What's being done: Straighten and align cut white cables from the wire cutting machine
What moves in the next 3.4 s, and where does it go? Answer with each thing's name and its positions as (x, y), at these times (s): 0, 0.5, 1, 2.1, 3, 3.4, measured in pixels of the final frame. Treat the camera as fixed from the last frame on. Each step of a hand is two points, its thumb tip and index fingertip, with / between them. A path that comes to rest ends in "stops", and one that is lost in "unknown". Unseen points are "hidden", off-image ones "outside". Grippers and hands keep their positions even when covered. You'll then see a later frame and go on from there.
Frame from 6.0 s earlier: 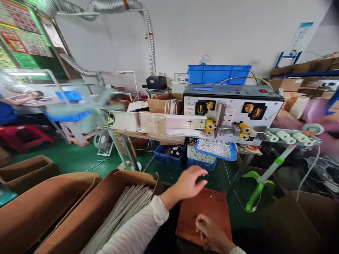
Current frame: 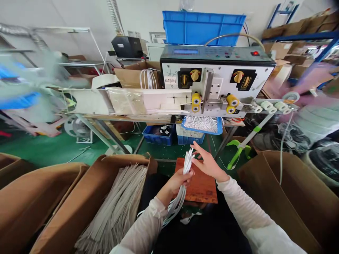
bundle of cut white cables: (183, 185) (182, 186) (174, 187) (159, 187) (180, 189) (182, 188)
small bunch of white cables: hidden hidden hidden (163, 145) (197, 190) (198, 189)
left hand: (193, 174)/(193, 175) (192, 174)/(192, 176) (180, 169)/(182, 174) (164, 166)/(168, 170) (183, 170)/(188, 171) (186, 171)/(190, 173)
right hand: (193, 161)/(194, 143) (188, 162)/(182, 154) (180, 129)/(180, 124) (179, 144)/(174, 148) (181, 160)/(179, 147) (182, 158)/(181, 159)

